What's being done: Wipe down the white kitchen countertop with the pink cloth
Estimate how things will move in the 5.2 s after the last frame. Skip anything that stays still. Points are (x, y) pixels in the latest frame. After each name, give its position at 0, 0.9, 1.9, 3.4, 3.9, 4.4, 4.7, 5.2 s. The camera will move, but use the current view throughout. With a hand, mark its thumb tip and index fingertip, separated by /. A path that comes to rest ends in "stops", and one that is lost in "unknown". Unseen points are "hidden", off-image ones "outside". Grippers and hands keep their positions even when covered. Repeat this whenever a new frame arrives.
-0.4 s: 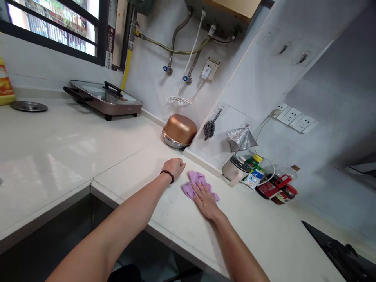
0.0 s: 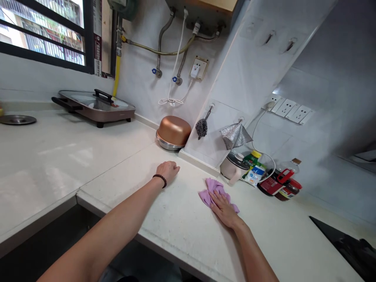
pink cloth: (217, 196) (214, 199) hidden (218, 199) (218, 198) (209, 198) (222, 199) (222, 198)
left hand: (177, 168)/(174, 173) (176, 168)/(174, 174) (176, 167)/(173, 174) (178, 166)/(173, 174) (179, 169)/(175, 158) (175, 171)/(172, 150) (170, 174)/(172, 150) (175, 180)/(174, 154)

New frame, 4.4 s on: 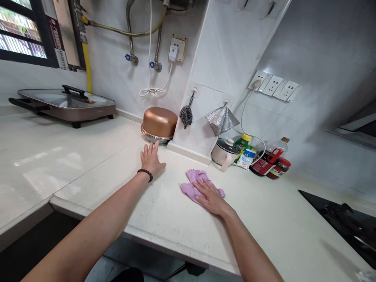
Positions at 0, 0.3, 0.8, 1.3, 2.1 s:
pink cloth: (200, 186) (214, 185) stops
left hand: (164, 164)/(158, 142) (159, 168)/(158, 143) (165, 173)/(161, 147) (160, 164)/(158, 144) (167, 167)/(160, 142)
right hand: (195, 196)/(193, 184) (207, 188)/(209, 180) stops

